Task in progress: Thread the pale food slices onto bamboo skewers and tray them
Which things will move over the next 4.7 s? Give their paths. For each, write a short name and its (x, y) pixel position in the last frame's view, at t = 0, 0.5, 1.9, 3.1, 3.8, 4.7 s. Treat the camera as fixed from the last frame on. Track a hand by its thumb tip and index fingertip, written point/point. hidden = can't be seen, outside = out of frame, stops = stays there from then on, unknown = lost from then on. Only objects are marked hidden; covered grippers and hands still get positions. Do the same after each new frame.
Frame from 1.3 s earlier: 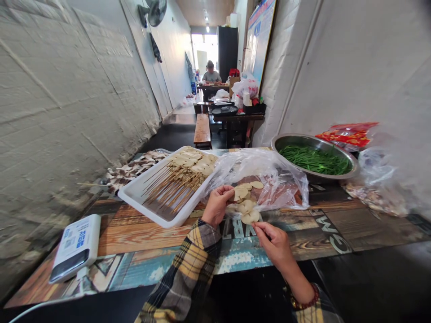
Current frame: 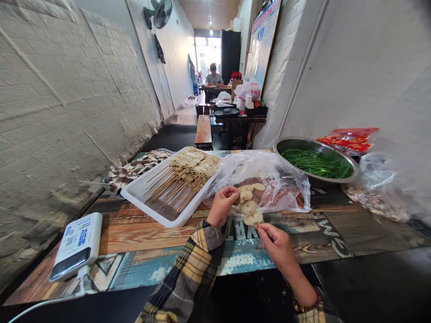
left hand: (242, 194)/(240, 194) (241, 194)/(240, 195) (248, 199)/(245, 198) (246, 193)/(245, 193) (246, 191)/(247, 190) (247, 193)/(247, 195)

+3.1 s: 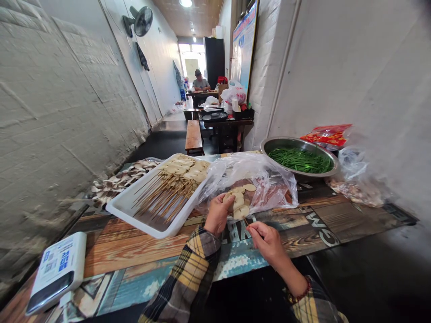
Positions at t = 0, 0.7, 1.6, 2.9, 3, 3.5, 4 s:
left hand: (237, 196)/(236, 196) (236, 194)/(238, 193) (238, 195)/(238, 198) (236, 194)/(240, 191) (234, 192)/(240, 192) (242, 198)/(244, 197) (243, 198)/(244, 202)

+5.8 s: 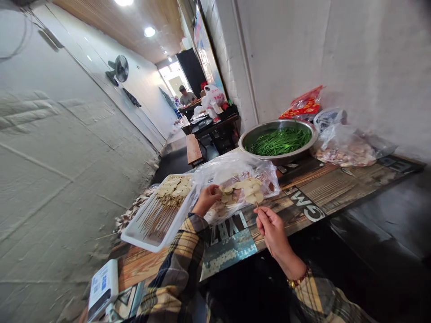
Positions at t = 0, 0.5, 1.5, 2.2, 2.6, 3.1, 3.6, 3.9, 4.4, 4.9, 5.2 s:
bamboo skewer loaded with pale slices: (255, 197) (254, 198) (237, 214) (234, 219) stops
pale round food slice: (251, 185) (250, 185) (228, 202) (225, 208) stops
pale round food slice: (225, 189) (236, 185) (214, 196) (212, 197) (211, 198) (212, 197) (216, 199) stops
left hand: (221, 197)/(223, 191) (233, 186)/(236, 184) (213, 196)/(213, 195) (210, 198)/(211, 196) (211, 200)/(211, 197) (214, 200)/(214, 197) (213, 200)/(213, 199) stops
right hand: (259, 210)/(255, 212) (258, 210)/(253, 213) (243, 223)/(243, 229) (239, 229)/(242, 234) stops

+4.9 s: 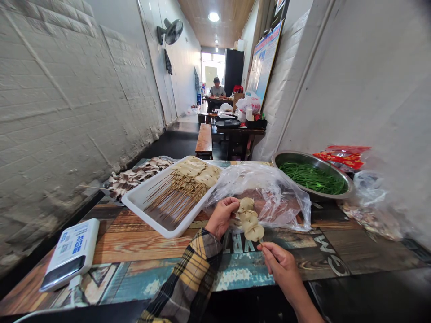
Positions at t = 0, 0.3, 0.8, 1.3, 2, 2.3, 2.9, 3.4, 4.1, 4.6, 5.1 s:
bamboo skewer loaded with pale slices: (255, 232) (256, 232) (256, 231) (256, 229) (253, 228) (254, 228) (254, 228) (253, 228) (250, 224) (244, 222) (245, 220)
pale round food slice: (246, 205) (246, 205) (247, 204) (248, 203) (247, 203) (247, 203) (247, 202) (248, 202) (244, 202) (237, 199) (238, 199)
right hand: (262, 248)/(257, 250) (263, 247)/(257, 250) (264, 245)/(258, 249) (264, 242)/(260, 248) (261, 241)/(255, 245) (260, 242)/(254, 245) (259, 242)/(254, 245) (259, 244)/(253, 245) (256, 242)/(250, 243) (254, 244)/(249, 245) (254, 243)/(248, 246)

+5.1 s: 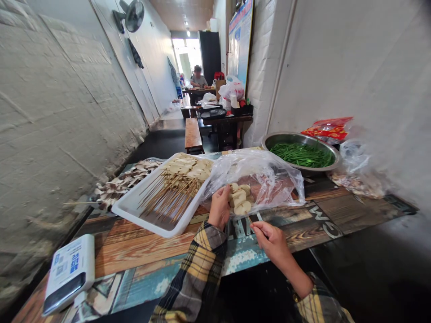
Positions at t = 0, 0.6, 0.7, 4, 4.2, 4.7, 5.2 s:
right hand: (254, 227)/(250, 231) (255, 227)/(250, 229) (256, 226)/(250, 229) (201, 179)/(191, 172) (226, 176)/(215, 172) (293, 205)/(288, 206) (292, 205)/(285, 199)

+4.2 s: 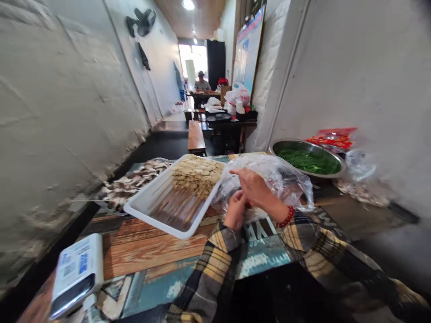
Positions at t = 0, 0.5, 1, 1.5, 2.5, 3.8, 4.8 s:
bare bamboo skewer: hidden hidden hidden hidden (290, 208) (306, 237) (292, 245)
left hand: (249, 190)/(250, 190) (265, 199)/(265, 199) (276, 212)/(275, 203) (271, 204)/(269, 202) (251, 197)/(251, 203) (255, 206)/(257, 212) (259, 207)/(262, 204)
right hand: (240, 178)/(228, 173) (303, 210)/(297, 210) (301, 210)/(294, 204) (294, 210)/(289, 211) (291, 210)/(288, 211) (289, 197)/(281, 193) (274, 211)/(268, 206)

